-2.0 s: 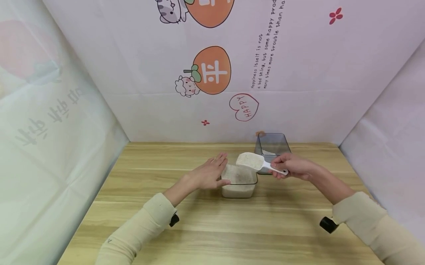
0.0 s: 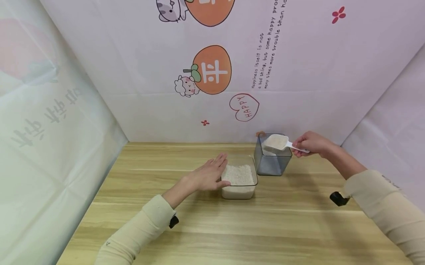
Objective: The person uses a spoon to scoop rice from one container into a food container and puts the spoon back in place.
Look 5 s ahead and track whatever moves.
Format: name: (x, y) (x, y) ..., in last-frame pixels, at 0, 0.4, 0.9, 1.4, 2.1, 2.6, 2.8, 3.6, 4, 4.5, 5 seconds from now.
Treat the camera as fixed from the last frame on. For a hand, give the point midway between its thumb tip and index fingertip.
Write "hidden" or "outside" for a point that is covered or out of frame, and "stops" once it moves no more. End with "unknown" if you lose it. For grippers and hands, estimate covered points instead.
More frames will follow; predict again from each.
white plastic scoop: (282, 144) (280, 144) (278, 143) (278, 141) (270, 149) (250, 160) (245, 160) (234, 168) (237, 173) (239, 175) (242, 172)
right hand: (297, 148) (296, 149) (295, 149) (296, 147) (288, 156) (271, 164) (266, 165) (249, 170) (250, 174) (252, 175) (258, 174)

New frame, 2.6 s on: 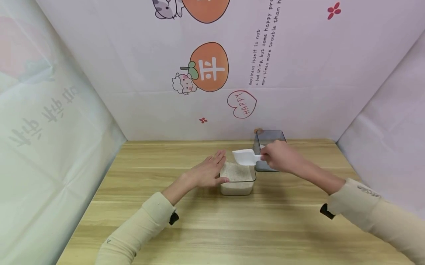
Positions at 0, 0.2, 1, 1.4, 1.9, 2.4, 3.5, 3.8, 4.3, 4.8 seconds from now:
white plastic scoop: (248, 157) (243, 156) (232, 165) (235, 169) (237, 172) (240, 169) (250, 159) (255, 155) (271, 144) (284, 138)
right hand: (268, 161) (264, 162) (247, 167) (248, 171) (250, 172) (256, 171) (266, 166) (272, 161) (286, 151) (300, 142)

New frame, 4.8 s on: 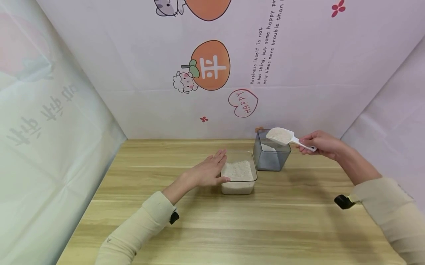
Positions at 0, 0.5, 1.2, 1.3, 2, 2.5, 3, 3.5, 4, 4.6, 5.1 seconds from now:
white plastic scoop: (286, 138) (286, 137) (286, 136) (286, 136) (283, 136) (279, 138) (277, 138) (267, 142) (242, 156) (235, 167) (239, 172)
right hand: (302, 142) (302, 142) (302, 141) (302, 141) (299, 141) (297, 144) (298, 145) (288, 148) (266, 158) (253, 166) (252, 175)

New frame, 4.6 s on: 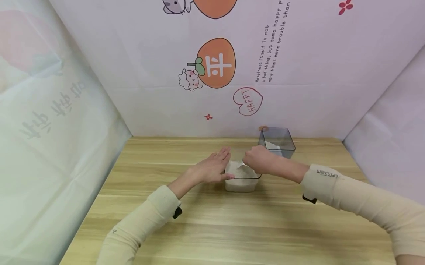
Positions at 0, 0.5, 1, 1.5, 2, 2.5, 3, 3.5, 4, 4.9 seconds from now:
white plastic scoop: (240, 164) (244, 169) (242, 169) (244, 168) (248, 166) (252, 162) (257, 157) (267, 149) (282, 139) (290, 136)
right hand: (257, 164) (256, 172) (254, 171) (258, 170) (264, 171) (268, 167) (274, 164) (283, 155) (298, 146) (305, 138)

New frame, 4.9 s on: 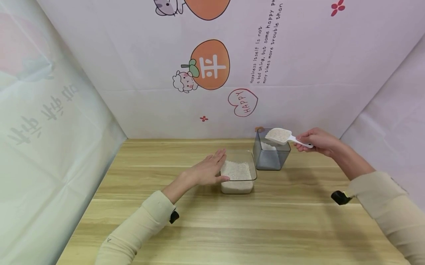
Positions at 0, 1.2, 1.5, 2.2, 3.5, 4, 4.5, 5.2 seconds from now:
white plastic scoop: (285, 137) (285, 137) (285, 136) (283, 136) (276, 139) (277, 137) (272, 135) (250, 151)
right hand: (300, 139) (300, 140) (301, 139) (298, 139) (292, 144) (295, 141) (291, 141) (267, 154)

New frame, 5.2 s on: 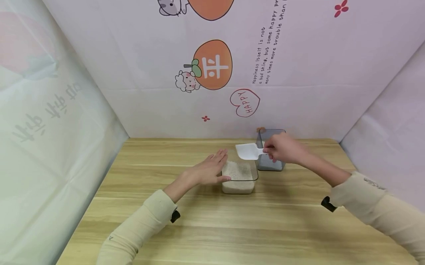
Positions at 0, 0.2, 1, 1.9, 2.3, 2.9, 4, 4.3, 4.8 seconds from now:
white plastic scoop: (252, 152) (248, 154) (231, 160) (237, 170) (237, 170) (240, 168) (249, 162) (252, 160) (262, 155)
right hand: (269, 154) (266, 156) (245, 161) (247, 170) (248, 169) (255, 168) (265, 166) (269, 164) (279, 158)

